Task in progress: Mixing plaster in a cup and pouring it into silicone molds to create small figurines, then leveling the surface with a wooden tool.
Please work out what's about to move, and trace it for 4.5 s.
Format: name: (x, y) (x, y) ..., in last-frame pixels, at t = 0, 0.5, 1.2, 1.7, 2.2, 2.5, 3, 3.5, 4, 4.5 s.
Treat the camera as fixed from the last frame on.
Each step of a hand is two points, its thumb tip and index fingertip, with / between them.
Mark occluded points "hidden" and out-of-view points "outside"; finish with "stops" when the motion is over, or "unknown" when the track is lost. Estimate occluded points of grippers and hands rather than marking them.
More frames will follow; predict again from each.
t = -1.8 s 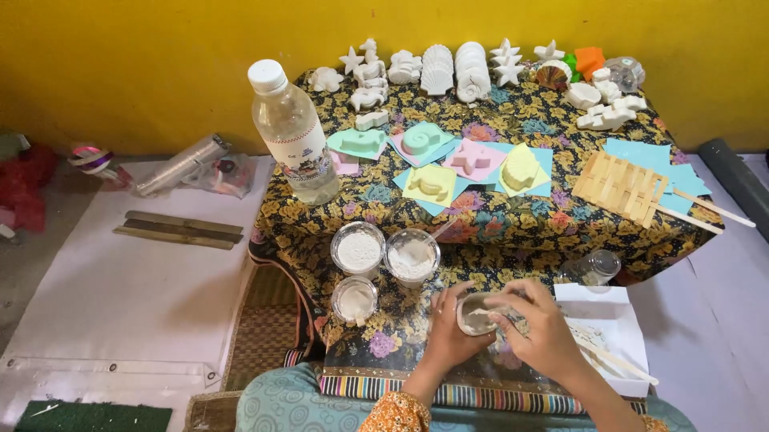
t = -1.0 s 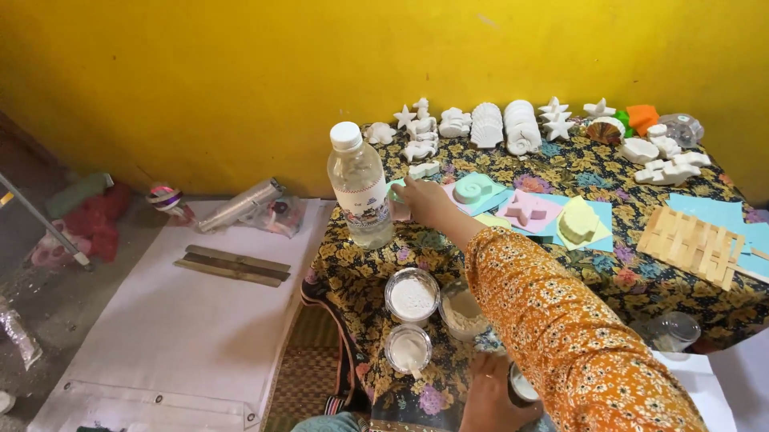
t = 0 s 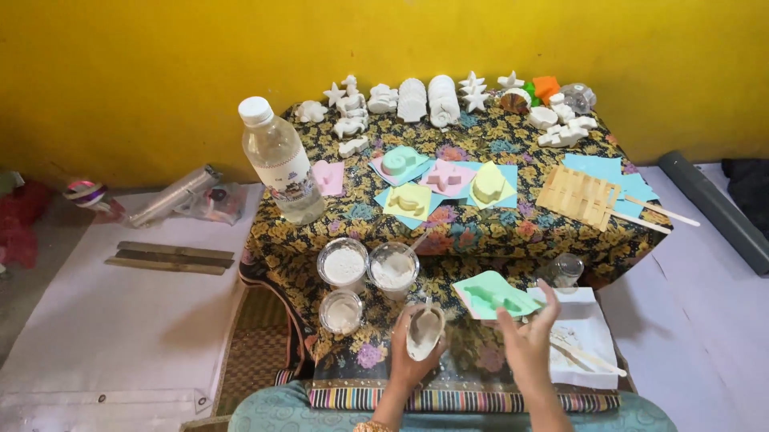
plastic mixing cup coated with plaster: (424, 330) (431, 330) (449, 328) (458, 331) (468, 322) (457, 319) (442, 320) stops
green silicone seahorse mold: (495, 296) (480, 317) (479, 310) stops
plastic spoon coated with plaster: (427, 310) (439, 314) (461, 332) (475, 329) (489, 333) (480, 319) (501, 313) (477, 316) (473, 321) (473, 321)
left hand: (447, 334)/(431, 308) (453, 337)/(431, 309) (465, 334)/(449, 304) (470, 338)/(457, 300) (453, 314)/(450, 292) (467, 323)/(442, 292) (464, 326)/(444, 300) (456, 329)/(441, 303) stops
right hand: (499, 308)/(544, 280) (494, 356)/(509, 333) (479, 351)/(466, 342) (485, 349)/(481, 339) (506, 329)/(493, 331) (513, 314)/(501, 315) (531, 302)/(522, 307) (483, 307)/(482, 309) (481, 325)/(478, 315) (479, 327)/(477, 317)

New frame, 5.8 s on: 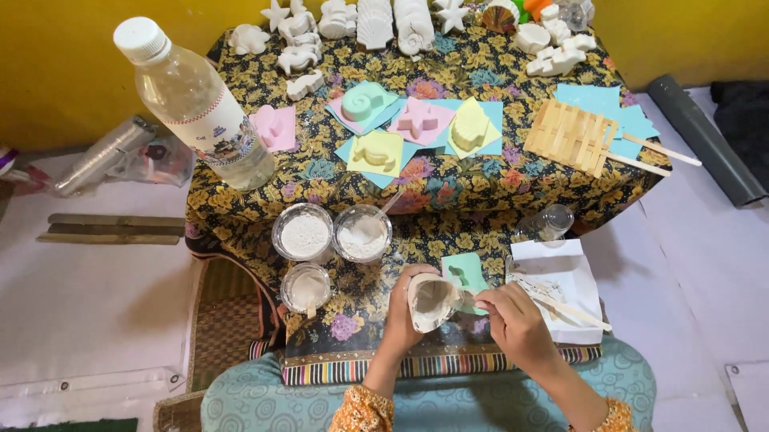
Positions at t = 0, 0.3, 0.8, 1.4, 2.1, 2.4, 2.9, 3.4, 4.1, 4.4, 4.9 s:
plastic mixing cup coated with plaster: (430, 301) (426, 300) (423, 291) (404, 311) (429, 311) (435, 293) (438, 289) (401, 280) (409, 284) stops
plastic spoon coated with plaster: (471, 301) (474, 305) (491, 288) (414, 304) (433, 314) (459, 310) (463, 301) (465, 292) (460, 294) stops
left hand: (444, 297)/(436, 273) (438, 291)/(433, 271) (446, 301)/(429, 268) (425, 301)/(405, 280) (437, 296)/(426, 276) (437, 290)/(417, 262) (436, 294)/(419, 262) (427, 298)/(395, 272) (431, 300)/(406, 270) stops
right hand: (487, 302)/(478, 302) (489, 305)/(480, 304) (519, 281)/(511, 276) (429, 319)/(417, 307) (448, 331)/(438, 319) (463, 315)/(453, 312) (484, 299)/(476, 302) (489, 306)/(481, 298) (477, 308)/(471, 298) (470, 311)/(465, 300) (468, 315)/(461, 303)

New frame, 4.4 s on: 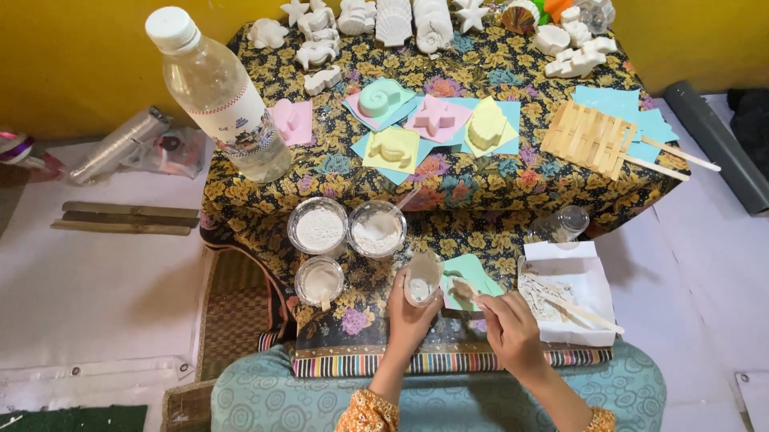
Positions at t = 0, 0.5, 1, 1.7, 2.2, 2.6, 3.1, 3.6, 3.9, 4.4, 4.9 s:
plastic mixing cup coated with plaster: (422, 280) (422, 278) (422, 280) (422, 278) (420, 288) (425, 313) (448, 320) (456, 320) (460, 318) (478, 293) (465, 284)
plastic spoon coated with plaster: (470, 294) (468, 293) (467, 294) (468, 293) (492, 289) (430, 304) (447, 330) (470, 319) (473, 319) (490, 306) (485, 303)
left hand: (444, 295)/(421, 266) (445, 296)/(421, 266) (445, 297)/(420, 266) (446, 296)/(421, 265) (446, 295)/(419, 266) (447, 298)/(425, 279) (465, 320)/(456, 281) (474, 325)/(456, 277) (474, 319)/(458, 280) (469, 281)/(469, 251) (447, 280)/(450, 252)
right hand: (483, 308)/(478, 296) (480, 312)/(473, 300) (482, 315)/(476, 302) (484, 312)/(478, 301) (533, 310)/(524, 300) (438, 321)/(432, 309) (461, 348)/(457, 353) (482, 345)/(478, 337) (487, 343)/(483, 333) (499, 310)/(486, 310) (506, 304)/(500, 307)

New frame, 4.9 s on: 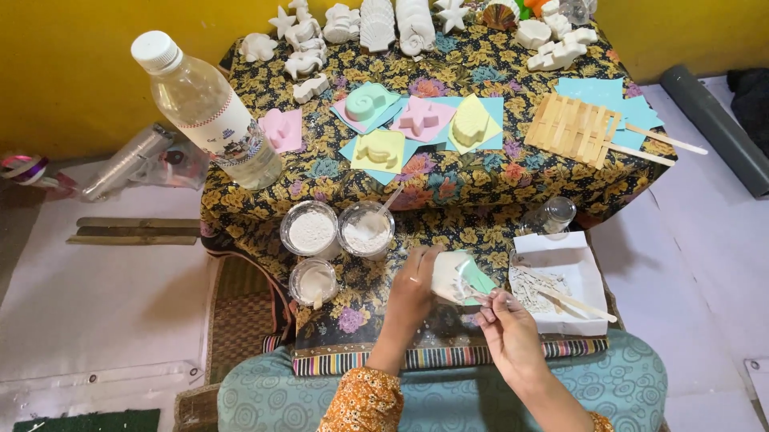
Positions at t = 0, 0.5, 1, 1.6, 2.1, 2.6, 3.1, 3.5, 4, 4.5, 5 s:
plastic mixing cup coated with plaster: (453, 277) (415, 271) (414, 280) (415, 278) (417, 280) stops
plastic spoon coated with plaster: (477, 295) (489, 280) (465, 284) (461, 291) (470, 295) (475, 294) (481, 296) (486, 297) stops
left hand: (436, 274)/(436, 246) (426, 290)/(402, 250) (436, 294)/(410, 263) (438, 295)/(411, 263) (439, 298)/(411, 263) (441, 296)/(410, 262) (441, 295)/(412, 262) stops
right hand: (497, 295)/(492, 298) (530, 285)/(519, 286) (481, 304)/(475, 299) (476, 307)/(470, 297) (492, 313)/(483, 305) (499, 314)/(489, 310) (502, 313)/(490, 307) (511, 314)/(498, 310) (508, 318)/(497, 315) (508, 320)/(495, 316) (509, 316)/(501, 310)

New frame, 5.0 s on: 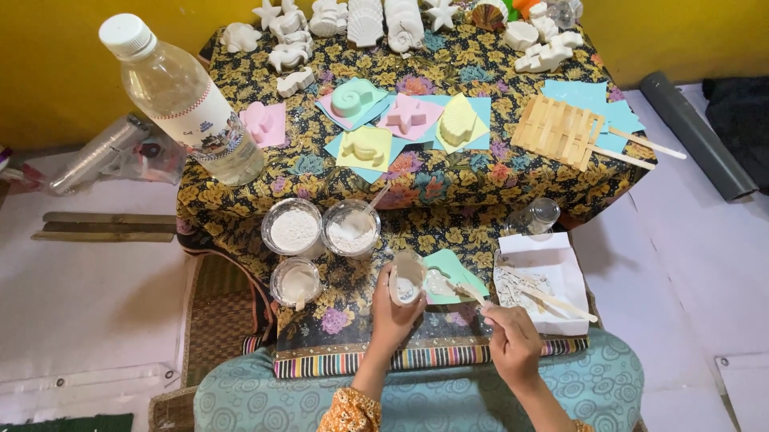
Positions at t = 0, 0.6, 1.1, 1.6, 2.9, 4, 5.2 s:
plastic mixing cup coated with plaster: (406, 278) (405, 277) (405, 278) (394, 281) (403, 317) (423, 306) (417, 278)
plastic spoon coated with plaster: (472, 294) (470, 295) (473, 295) (474, 294) (414, 306) (438, 309) (463, 287)
left hand: (427, 298)/(402, 262) (427, 299)/(401, 262) (427, 299)/(401, 262) (422, 290)/(385, 262) (436, 300)/(413, 276) (437, 294)/(409, 259) (424, 283)/(395, 251)
right hand: (493, 315)/(485, 310) (492, 311)/(482, 306) (500, 309)/(485, 303) (499, 301)/(488, 296) (426, 313)/(412, 313) (450, 319)/(447, 315) (504, 279)/(497, 283)

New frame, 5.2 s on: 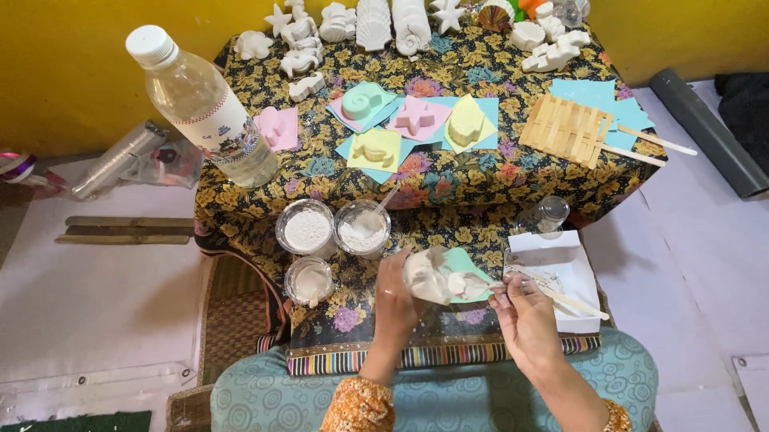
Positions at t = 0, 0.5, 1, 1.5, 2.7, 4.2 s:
plastic mixing cup coated with plaster: (428, 275) (380, 281) stops
plastic spoon coated with plaster: (473, 284) (454, 279) (447, 278) hidden (440, 254) (374, 263)
small wooden stick: (312, 299) (312, 299) (312, 299) (312, 299) (474, 278) (459, 286)
left hand: (435, 281)/(406, 249) (399, 305)/(354, 279) (442, 285)/(452, 260) (455, 281)/(462, 271) (441, 259)/(450, 249) (387, 258)/(383, 257)
right hand: (514, 277)/(507, 280) (471, 289)/(463, 280) (459, 277)/(459, 281) (379, 301)/(379, 289) (505, 284)/(495, 276) (475, 278)/(469, 284)

